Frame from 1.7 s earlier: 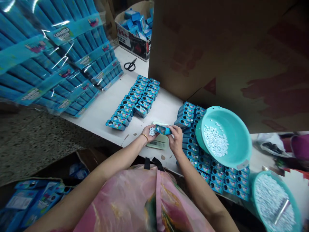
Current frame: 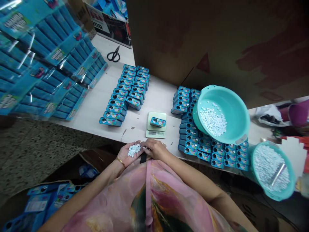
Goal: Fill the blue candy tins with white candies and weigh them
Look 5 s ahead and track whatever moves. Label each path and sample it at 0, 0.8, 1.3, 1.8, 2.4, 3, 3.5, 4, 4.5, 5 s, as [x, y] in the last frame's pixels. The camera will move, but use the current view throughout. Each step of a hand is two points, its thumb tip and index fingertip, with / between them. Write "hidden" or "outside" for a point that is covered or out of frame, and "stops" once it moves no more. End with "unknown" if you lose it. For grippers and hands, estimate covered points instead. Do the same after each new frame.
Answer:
blue candy tin: [158, 122] [158, 122] [158, 122] [146, 125] [152, 126] [158, 121] [132, 108] stops
handful of white candies: [134, 150] [162, 127] hidden hidden hidden hidden hidden hidden hidden hidden
few white candies: hidden hidden hidden hidden [141, 126] [134, 128] [136, 132] [139, 136] [142, 141] [135, 145]
left hand: [135, 143]/[138, 140] [165, 120]/[168, 119] [161, 106]/[168, 106] [134, 120]/[140, 118] [140, 120]/[144, 119] [134, 124]/[137, 122] [141, 148]/[144, 142] [141, 155]/[144, 148] [143, 140]/[147, 130] [136, 144]/[140, 136]
right hand: [144, 150]/[141, 147] [170, 142]/[167, 141] [167, 128]/[172, 118] [152, 130]/[148, 122] [158, 130]/[154, 122] [161, 124]/[162, 118] [144, 150]/[140, 148] [142, 154]/[140, 151] [157, 124]/[155, 122] [171, 120]/[170, 118]

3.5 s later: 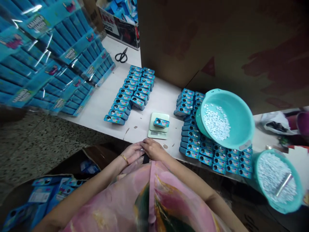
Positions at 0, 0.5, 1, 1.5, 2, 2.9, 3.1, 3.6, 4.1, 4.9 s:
blue candy tin: [182, 112] [182, 112] [182, 112] [182, 112] [182, 112] [182, 112] [180, 111] [175, 113] [161, 125] [161, 125]
few white candies: [139, 131] [142, 135] [144, 140] [138, 144] [142, 149] [121, 144] [127, 140] [135, 140] [138, 141] [141, 141]
left hand: [143, 147]/[146, 142] [143, 154]/[146, 147] [145, 139]/[150, 130] [139, 143]/[142, 135] [144, 146]/[148, 143] [124, 140]/[125, 136] [129, 136]/[130, 132] [137, 137]/[138, 133] [139, 138]/[143, 135] [140, 141]/[144, 143]
right hand: [146, 150]/[142, 147] [144, 153]/[142, 150] [160, 124]/[159, 122] [174, 121]/[173, 119] [169, 132]/[169, 125] [150, 111]/[149, 106] [178, 111]/[177, 108] [178, 116]/[176, 116] [150, 139]/[146, 135] [140, 152]/[137, 149]

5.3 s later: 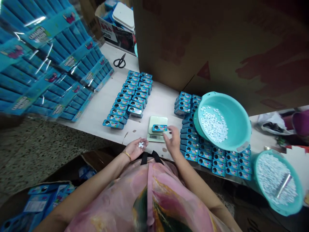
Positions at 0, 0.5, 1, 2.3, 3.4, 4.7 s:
blue candy tin: [160, 128] [146, 131] [153, 130] [159, 128] [124, 125] [132, 116]
few white candies: [141, 145] [141, 139] [140, 133] [128, 144] [122, 136] [130, 144]
left hand: [142, 139]/[145, 139] [140, 127]/[144, 126] [140, 128]/[142, 127] [128, 140]/[130, 138] [120, 131]/[123, 129] [130, 142]/[132, 137]
right hand: [161, 136]/[162, 129] [154, 136]/[149, 128] [159, 134]/[157, 127] [163, 132]/[167, 120] [132, 129]/[128, 120] [135, 125]/[132, 118]

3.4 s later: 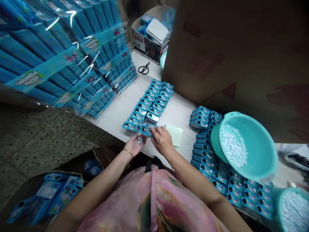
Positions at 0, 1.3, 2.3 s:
blue candy tin: [146, 131] [148, 121] [148, 118]
few white candies: [140, 140] [145, 150] [148, 153]
left hand: [139, 135]/[142, 134] [146, 148]/[148, 142] [148, 153]/[150, 147]
right hand: [153, 136]/[151, 127] [152, 131]/[151, 124] [195, 149]/[193, 145]

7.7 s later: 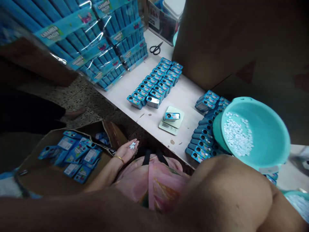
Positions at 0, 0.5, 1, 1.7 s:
few white candies: [132, 146] [125, 147] [97, 148] [76, 173]
left hand: [134, 142]/[136, 140] [124, 142]/[126, 141] [95, 141]/[98, 141] [74, 168]/[75, 164]

